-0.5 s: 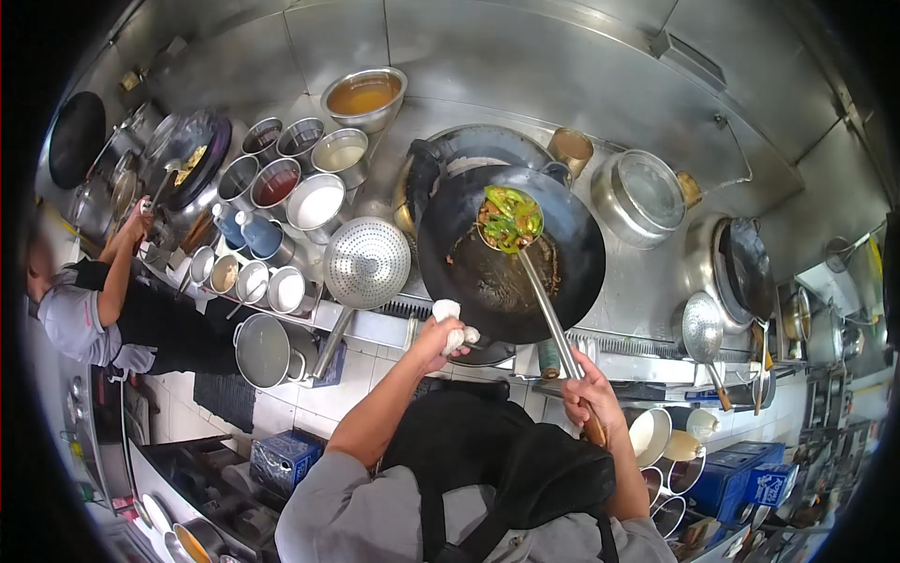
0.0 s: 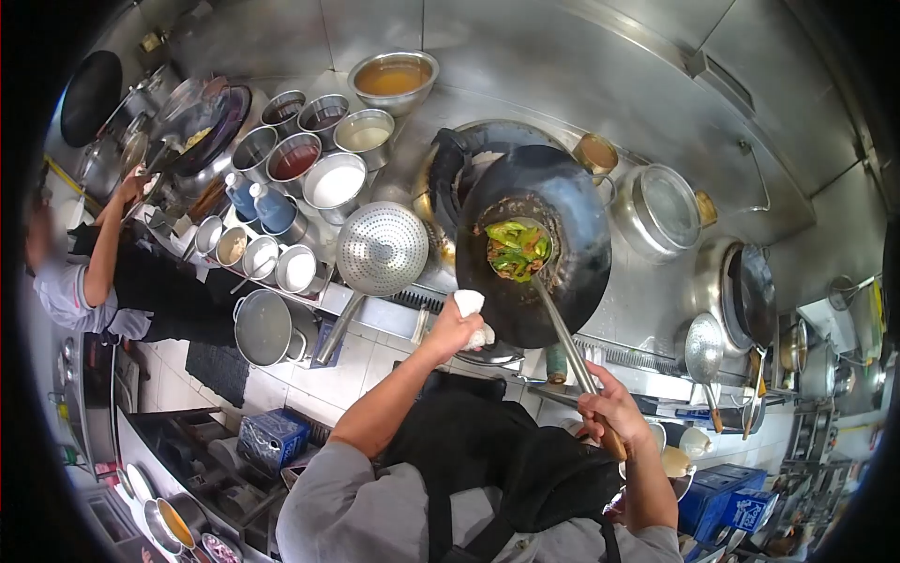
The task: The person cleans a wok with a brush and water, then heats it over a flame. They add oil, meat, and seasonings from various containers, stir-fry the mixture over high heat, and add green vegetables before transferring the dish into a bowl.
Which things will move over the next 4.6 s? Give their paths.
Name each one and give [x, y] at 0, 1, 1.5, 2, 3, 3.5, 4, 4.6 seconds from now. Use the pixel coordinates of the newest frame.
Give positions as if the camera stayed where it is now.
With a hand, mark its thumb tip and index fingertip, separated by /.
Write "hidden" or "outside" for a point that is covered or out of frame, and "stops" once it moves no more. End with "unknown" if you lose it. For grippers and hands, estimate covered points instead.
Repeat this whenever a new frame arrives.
black wok: [533, 246] [521, 203] [496, 263] hidden hidden hidden hidden hidden
long metal ladle with wooden handle: [558, 327] [566, 299] [475, 345] outside outside outside stops
white cloth: [472, 317] [477, 271] [403, 423] [426, 557] outside outside stops
stir-fried green peppers and meat: [517, 249] [525, 204] [367, 309] outside outside stops
left hand: [480, 318]/[474, 301] [487, 264]/[490, 269] [395, 409]/[406, 402] [411, 562]/[411, 550] outside outside stops
right hand: [584, 401]/[581, 364] [596, 388]/[588, 350] [585, 390]/[552, 359] outside/[378, 560] outside outside outside outside

